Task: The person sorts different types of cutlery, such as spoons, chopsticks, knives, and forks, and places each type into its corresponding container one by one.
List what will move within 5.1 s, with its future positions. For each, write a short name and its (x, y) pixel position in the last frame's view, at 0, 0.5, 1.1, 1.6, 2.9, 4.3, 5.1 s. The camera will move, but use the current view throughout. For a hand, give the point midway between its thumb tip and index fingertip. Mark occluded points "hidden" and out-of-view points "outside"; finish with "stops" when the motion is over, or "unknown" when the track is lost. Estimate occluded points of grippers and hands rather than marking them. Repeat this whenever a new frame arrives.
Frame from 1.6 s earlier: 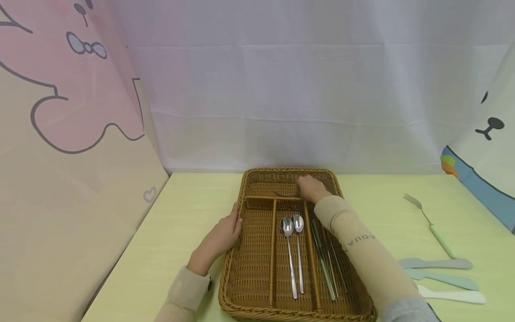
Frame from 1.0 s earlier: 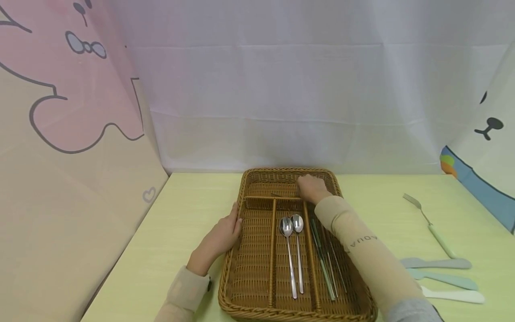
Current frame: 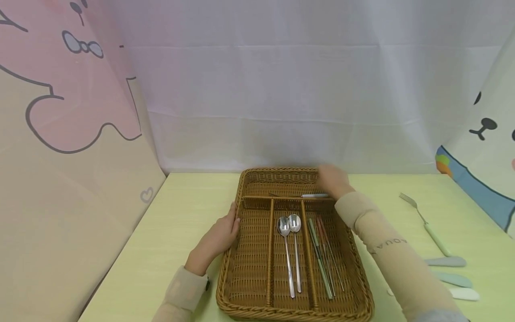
fork with light green handle: (425, 223) (425, 223) (424, 219) (423, 216) (421, 208) (370, 183) (349, 182)
right hand: (322, 182) (354, 186) (393, 200) (412, 209) (415, 208) (368, 189) (340, 181)

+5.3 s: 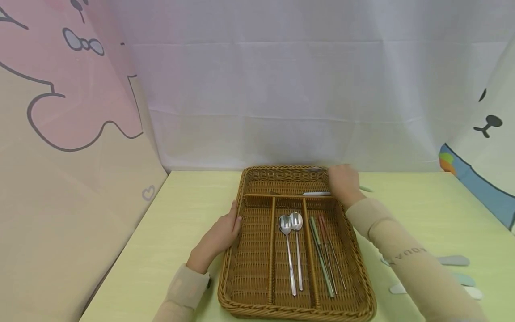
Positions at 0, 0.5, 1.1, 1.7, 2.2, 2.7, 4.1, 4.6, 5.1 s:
fork with light green handle: (340, 178) (322, 179) (310, 179) (301, 181) (300, 186) (300, 190) stops
right hand: (334, 180) (318, 182) (303, 183) (299, 186) (297, 189) (297, 189) (308, 183) (326, 186) (342, 196)

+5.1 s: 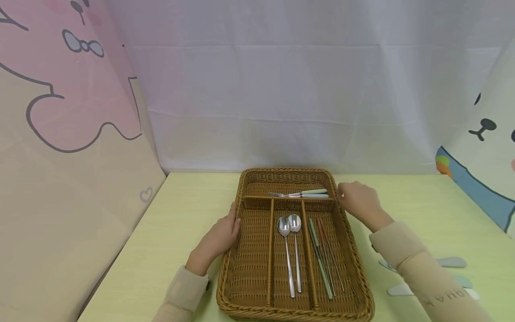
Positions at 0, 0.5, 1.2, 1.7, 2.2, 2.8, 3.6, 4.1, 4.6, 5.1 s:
gray plastic knife: (441, 262) (441, 262) (441, 262) (441, 262) (429, 258) (416, 254) (407, 241) (392, 226) (364, 217) (333, 216)
right hand: (340, 197) (360, 209) (395, 235) (414, 250) unknown

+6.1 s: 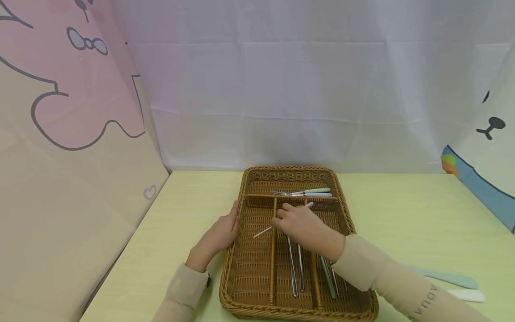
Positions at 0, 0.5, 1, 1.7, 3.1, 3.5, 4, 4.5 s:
gray plastic knife: (283, 220) (272, 229) (263, 241) (264, 250) stops
right hand: (279, 225) (271, 235) (267, 249) (264, 251) (308, 220) (333, 222) (362, 236) (389, 257)

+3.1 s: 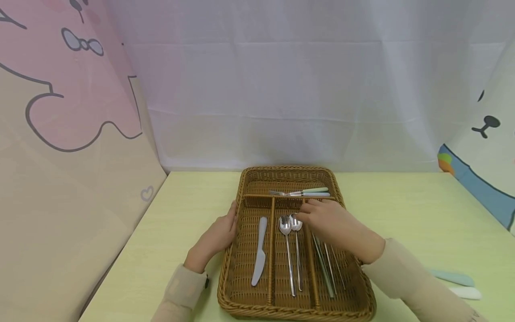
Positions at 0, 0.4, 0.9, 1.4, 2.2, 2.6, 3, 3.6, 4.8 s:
mint green plastic knife: (440, 276) (440, 276) (440, 276) (440, 276) (424, 271) (424, 271) (423, 271) (420, 266) (396, 235)
right hand: (306, 219) (331, 221) (360, 235) (387, 255) (416, 274) (418, 270) (419, 270) (418, 268) (389, 238)

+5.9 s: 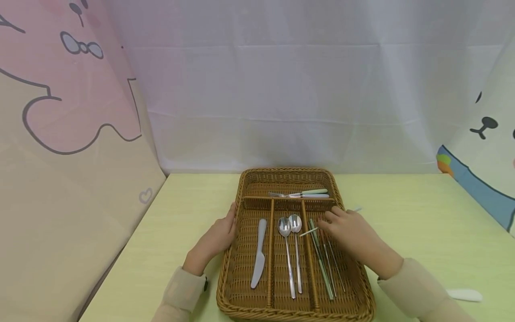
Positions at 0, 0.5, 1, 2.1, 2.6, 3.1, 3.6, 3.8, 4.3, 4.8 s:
mint green plastic knife: (330, 223) (306, 222) (283, 224) (260, 250) (263, 254) stops
right hand: (326, 225) (302, 230) (280, 234) (261, 257) (261, 256) (262, 247) (276, 236) (287, 231) (322, 223) (356, 237)

